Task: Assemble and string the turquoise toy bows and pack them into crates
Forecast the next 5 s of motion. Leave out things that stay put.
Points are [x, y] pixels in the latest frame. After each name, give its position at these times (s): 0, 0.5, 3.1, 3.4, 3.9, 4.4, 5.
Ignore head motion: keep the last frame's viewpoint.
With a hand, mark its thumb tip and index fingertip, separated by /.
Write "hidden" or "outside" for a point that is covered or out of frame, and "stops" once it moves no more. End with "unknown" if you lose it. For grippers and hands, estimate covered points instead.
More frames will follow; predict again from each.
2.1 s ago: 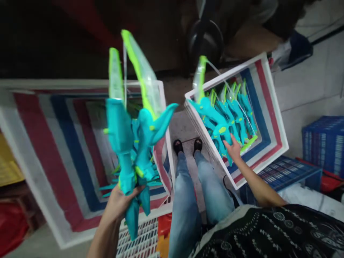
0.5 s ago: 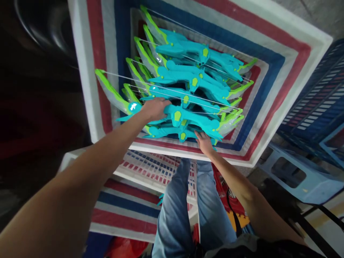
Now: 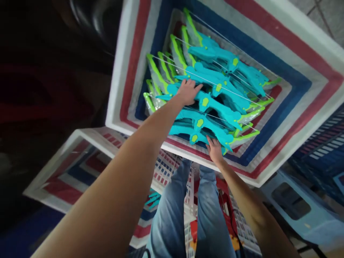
turquoise toy bow: hidden hidden [169, 107] [228, 62] [230, 65] [233, 59] [233, 59]
left hand: [198, 104]/[201, 85] [126, 182]/[133, 174] [151, 122]/[141, 105] [201, 66]/[200, 49] [217, 65]/[218, 44] [117, 181]/[118, 177] [150, 172]/[148, 172]
right hand: [206, 144]/[205, 135] [188, 142]/[190, 134] [224, 95]/[226, 85] [224, 96]/[227, 82] [224, 95]/[227, 81] unknown

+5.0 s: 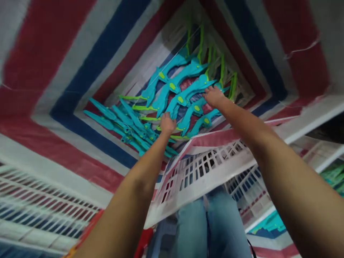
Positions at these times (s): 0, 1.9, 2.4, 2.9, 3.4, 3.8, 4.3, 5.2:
turquoise toy bow: hidden [262, 172] [269, 213] [264, 201] stops
turquoise toy bow: hidden hidden [277, 213] outside [320, 233] [282, 213] [297, 232] [297, 232]
turquoise toy bow: hidden hidden outside outside [329, 254] [290, 219] [298, 235] [300, 238]
right hand: [206, 98]/[204, 98] [310, 209]/[299, 187] [264, 224]/[270, 224] [267, 214]/[265, 213] [267, 215]/[268, 210] [290, 244]/[289, 233] [288, 248]/[284, 235] [289, 253]/[284, 247]

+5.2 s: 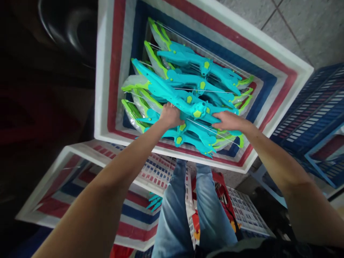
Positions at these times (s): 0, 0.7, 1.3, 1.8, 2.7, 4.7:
turquoise toy bow: [190, 100] [221, 108] [196, 113] [192, 116] [186, 122] hidden
turquoise toy bow: [198, 113] [182, 164] [177, 165] [208, 102] [190, 87] hidden
left hand: [183, 121]/[180, 108] [190, 116]/[192, 98] [178, 108]/[177, 98] [161, 142]/[167, 129] [140, 201]/[143, 196] [148, 160]/[148, 158]
right hand: [213, 126]/[213, 124] [200, 168]/[194, 156] [194, 170]/[189, 161] [219, 116]/[221, 99] [185, 100]/[188, 83] [142, 155]/[142, 154]

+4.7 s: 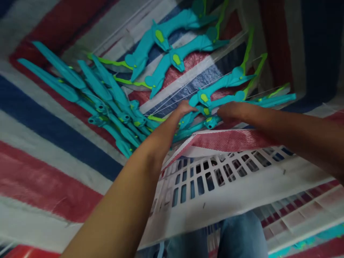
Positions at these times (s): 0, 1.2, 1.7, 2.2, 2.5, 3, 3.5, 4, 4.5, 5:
turquoise toy bow: hidden outside outside [295, 235] [290, 226] [303, 235] stops
turquoise toy bow: hidden hidden hidden outside outside outside [268, 254] [252, 215] stops
turquoise toy bow: hidden hidden hidden hidden outside outside outside outside [278, 239] [290, 255]
right hand: [224, 121]/[224, 120] outside outside [291, 243]/[291, 238] [287, 232]/[287, 229] outside outside [248, 239]/[248, 229] [247, 240]/[249, 228] [254, 245]/[249, 232]

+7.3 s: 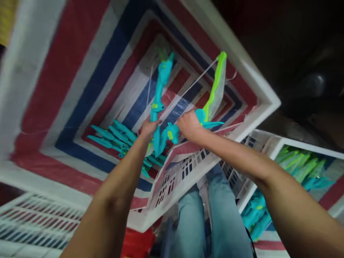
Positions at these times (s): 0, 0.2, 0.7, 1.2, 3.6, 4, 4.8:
turquoise toy bow: [156, 107] [92, 133] [248, 202] [295, 204] hidden hidden hidden
turquoise toy bow: hidden [192, 158] [297, 227] [281, 208] hidden hidden hidden
bundle of turquoise bow bodies: [123, 143] [123, 143] [123, 143] [123, 143] [123, 147] [85, 169] hidden
left hand: [163, 121]/[160, 119] [123, 155]/[120, 149] [260, 226]/[248, 189] [309, 206]/[317, 202] unknown

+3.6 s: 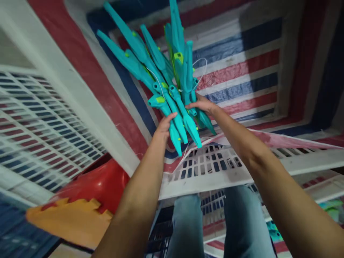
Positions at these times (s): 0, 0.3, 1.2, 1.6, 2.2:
bundle of turquoise bow bodies: [169, 90] [178, 78] hidden hidden outside
right hand: [183, 107]/[183, 95] [211, 139]/[212, 91] unknown

